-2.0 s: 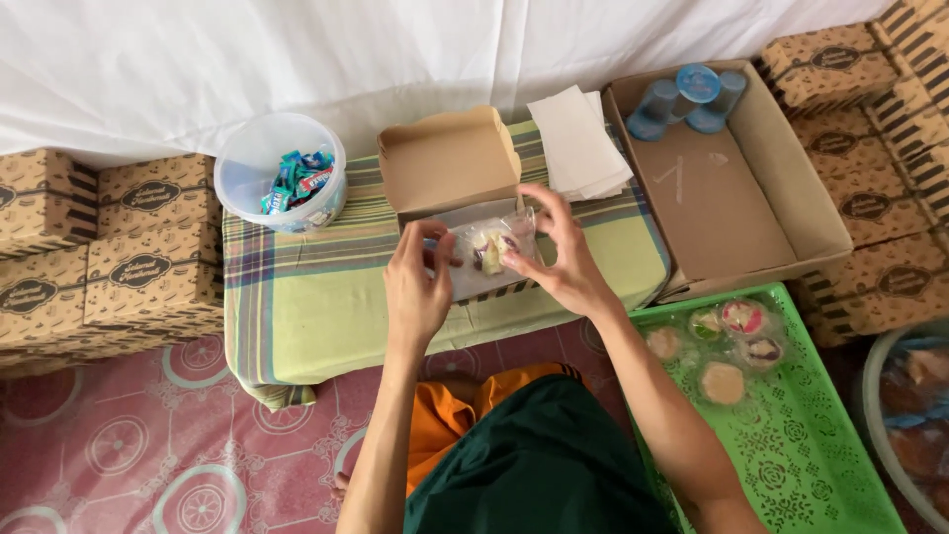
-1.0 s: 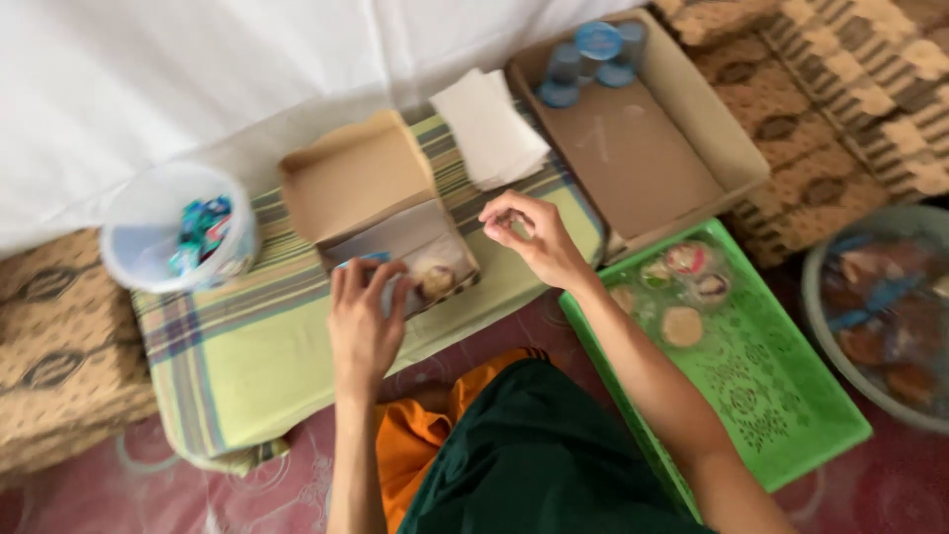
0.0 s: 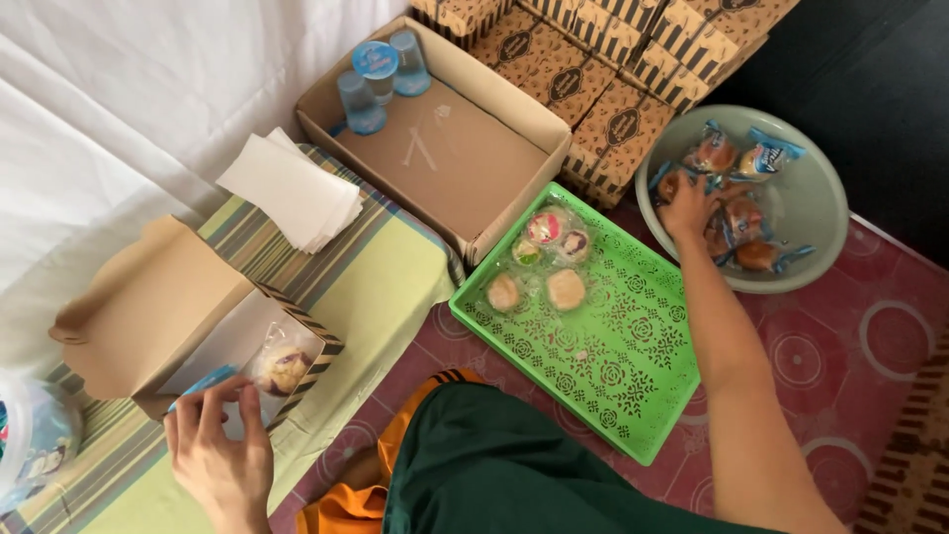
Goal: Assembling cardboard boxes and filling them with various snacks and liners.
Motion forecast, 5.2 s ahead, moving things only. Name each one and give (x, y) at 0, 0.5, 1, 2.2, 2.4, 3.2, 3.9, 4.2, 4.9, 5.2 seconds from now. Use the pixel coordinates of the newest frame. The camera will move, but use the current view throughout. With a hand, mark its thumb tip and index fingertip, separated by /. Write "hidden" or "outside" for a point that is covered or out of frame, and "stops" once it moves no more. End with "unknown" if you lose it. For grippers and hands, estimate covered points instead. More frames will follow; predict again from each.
vanilla bun in blue-edged packet: (682, 187) (621, 159) (375, 209) (341, 290) (342, 274) (326, 288) stops
left hand: (249, 391)/(245, 388) (246, 389)/(242, 389) (229, 402)/(229, 401) (218, 400)/(220, 403) (221, 403)/(220, 406) (216, 402)/(217, 403) stops
right hand: (668, 210)/(680, 171) (650, 162)/(632, 151) (405, 222)/(402, 184) (346, 319)/(318, 273) (328, 279)/(332, 235) (327, 329)/(290, 287) (328, 318)/(297, 277) (330, 317)/(300, 272) (330, 312)/(285, 289) (330, 311)/(284, 290)

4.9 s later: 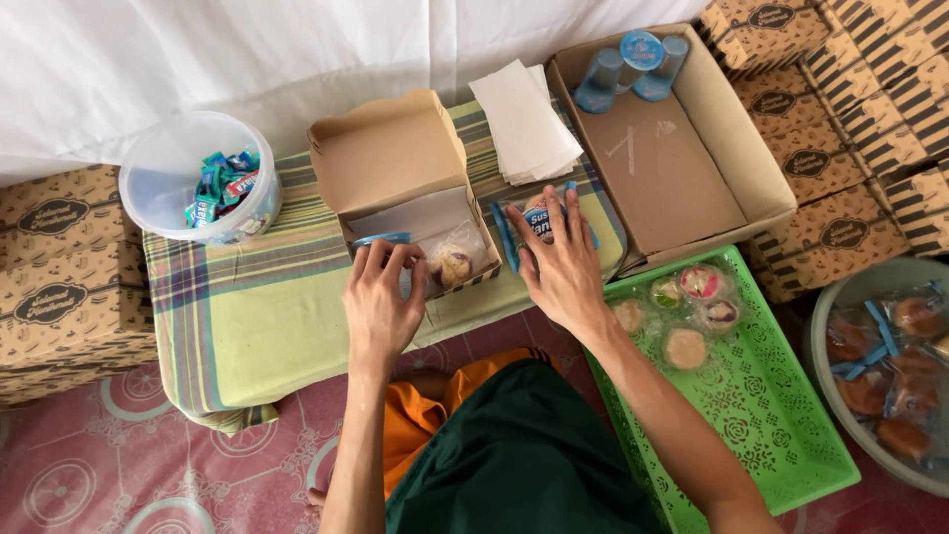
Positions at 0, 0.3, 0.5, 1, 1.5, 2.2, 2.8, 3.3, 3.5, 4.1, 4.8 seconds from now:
vanilla bun in blue-edged packet: (540, 224) (538, 222) (538, 222) (540, 219) (556, 239) (422, 187) (432, 229) (437, 225) (433, 221) (415, 225) (415, 225)
left hand: (420, 260)/(420, 264) (418, 261)/(420, 264) (420, 262)/(420, 263) (422, 263)/(422, 263) (418, 262)/(422, 261) (423, 267)/(425, 263) (418, 264)/(420, 261) (403, 260)/(413, 266) (407, 260)/(418, 259) (345, 232)/(343, 221) (235, 197)/(225, 159)
right hand: (524, 247)/(508, 207) (524, 246)/(506, 207) (523, 248)/(506, 208) (543, 231)/(527, 191) (556, 238)/(532, 193) (423, 189)/(421, 156) (436, 226)/(417, 226) (441, 187)/(419, 191) (463, 201)/(434, 204) (464, 253)/(442, 201) (458, 242)/(451, 224)

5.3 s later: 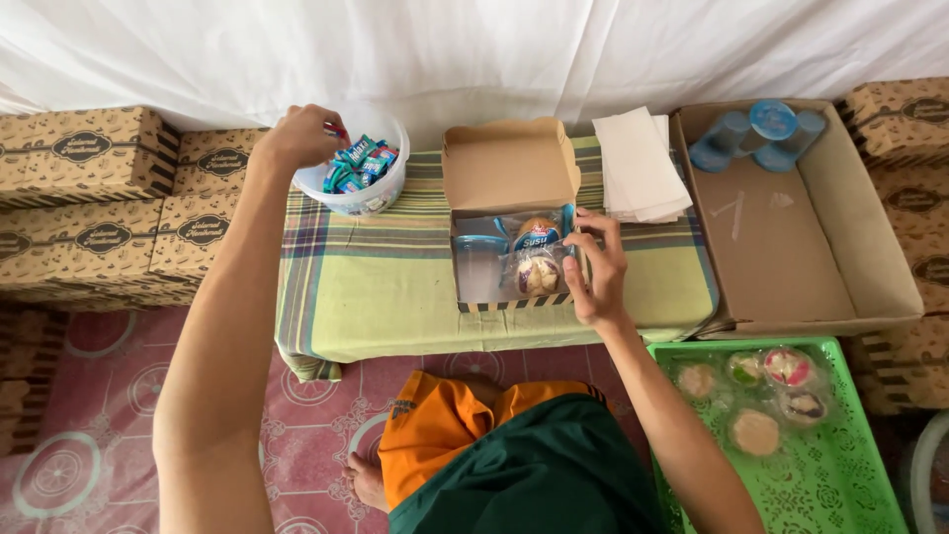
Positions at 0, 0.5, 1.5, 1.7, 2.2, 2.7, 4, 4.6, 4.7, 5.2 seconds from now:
red and blue wrapped candy: hidden hidden (366, 133) (396, 127) (525, 224) (538, 227) (543, 227) (529, 236) (530, 238) (520, 243)
left hand: (345, 145)/(345, 139) (362, 164)/(368, 133) (379, 139)/(362, 125) (397, 131)/(393, 108) (512, 226)/(518, 209) (526, 224)/(540, 215) (526, 227)/(546, 220) (531, 240)/(527, 235) (530, 241)/(528, 236) (468, 199)/(462, 180)
right hand: (564, 259)/(560, 249) (565, 260)/(560, 250) (569, 257)/(563, 251) (569, 260)/(563, 249) (575, 269)/(569, 240) (558, 281)/(550, 229) (561, 282)/(552, 234) (566, 275)/(559, 231) (563, 276)/(557, 234) (569, 275)/(565, 230)

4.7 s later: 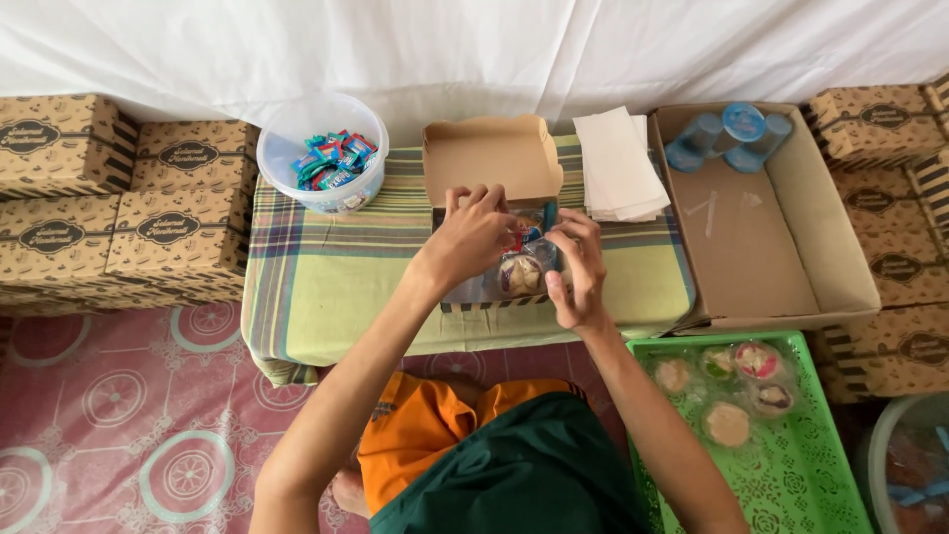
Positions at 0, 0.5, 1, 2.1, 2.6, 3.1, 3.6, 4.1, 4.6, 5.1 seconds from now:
patterned cardboard snack box: (500, 215) (500, 215) (497, 220) (505, 252) (505, 252) (506, 254) (510, 250) (519, 251) (497, 257) (360, 261)
left hand: (513, 242)/(511, 236) (451, 200)/(445, 181) (431, 194)/(422, 174) (421, 235)/(435, 221) (452, 253)/(452, 227) (450, 251)/(460, 232) (497, 262)/(485, 222) (496, 246)/(493, 205) (432, 263)/(420, 221) (381, 309)/(271, 328)
right hand: (547, 277)/(540, 234) (553, 275)/(549, 231) (592, 241)/(578, 217) (588, 231)/(562, 209) (574, 241)/(562, 209) (572, 246)/(566, 213) (558, 248)/(562, 202) (561, 239)/(556, 188) (536, 261)/(550, 200) (458, 272)/(461, 189)

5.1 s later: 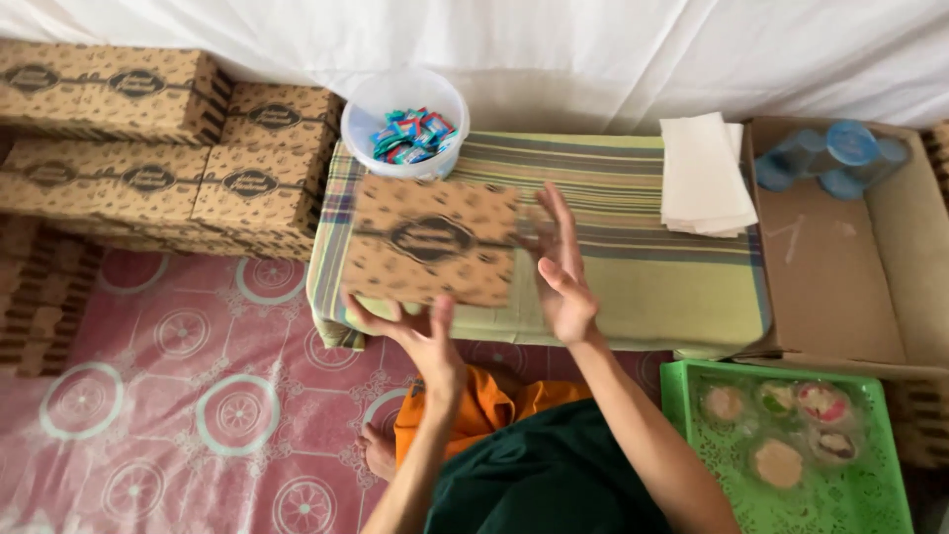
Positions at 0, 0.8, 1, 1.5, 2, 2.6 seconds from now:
patterned cardboard snack box: (433, 242) (245, 108) (250, 97) (254, 91) (261, 103) (261, 103)
left hand: (446, 291)/(339, 296) (239, 109)/(170, 140) (259, 110)/(179, 130) (261, 114)/(194, 107) (305, 118)/(216, 102) (282, 124)/(256, 126)
right hand: (533, 265)/(543, 181) (497, 278)/(491, 237) (500, 274)/(495, 239) (502, 273)/(496, 243) (504, 273)/(498, 244) (510, 265)/(503, 244)

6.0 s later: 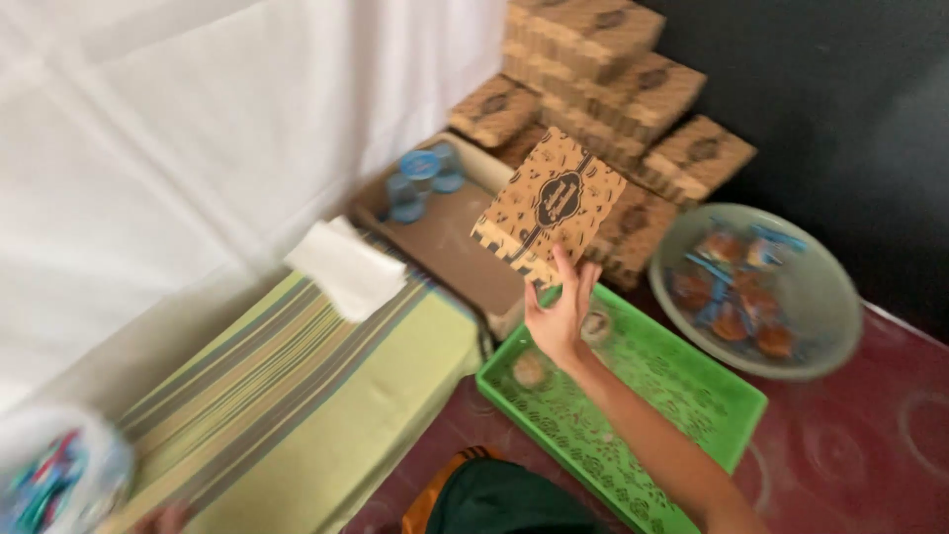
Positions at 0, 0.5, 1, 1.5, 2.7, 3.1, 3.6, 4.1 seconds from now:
patterned cardboard snack box: (550, 205) (247, 393) (207, 440) (213, 428) (189, 421) stops
left hand: (192, 497)/(185, 501) (243, 499)/(198, 494) (168, 525)/(102, 501) (160, 519)/(124, 498) (147, 525)/(149, 502) (163, 513)/(150, 497) stops
right hand: (528, 279)/(553, 248) (309, 451)/(259, 430) (264, 480)/(229, 473) (304, 396)/(290, 372) (231, 372)/(201, 317) (333, 326)/(316, 283) (339, 321)/(331, 308) (369, 288)/(363, 290)

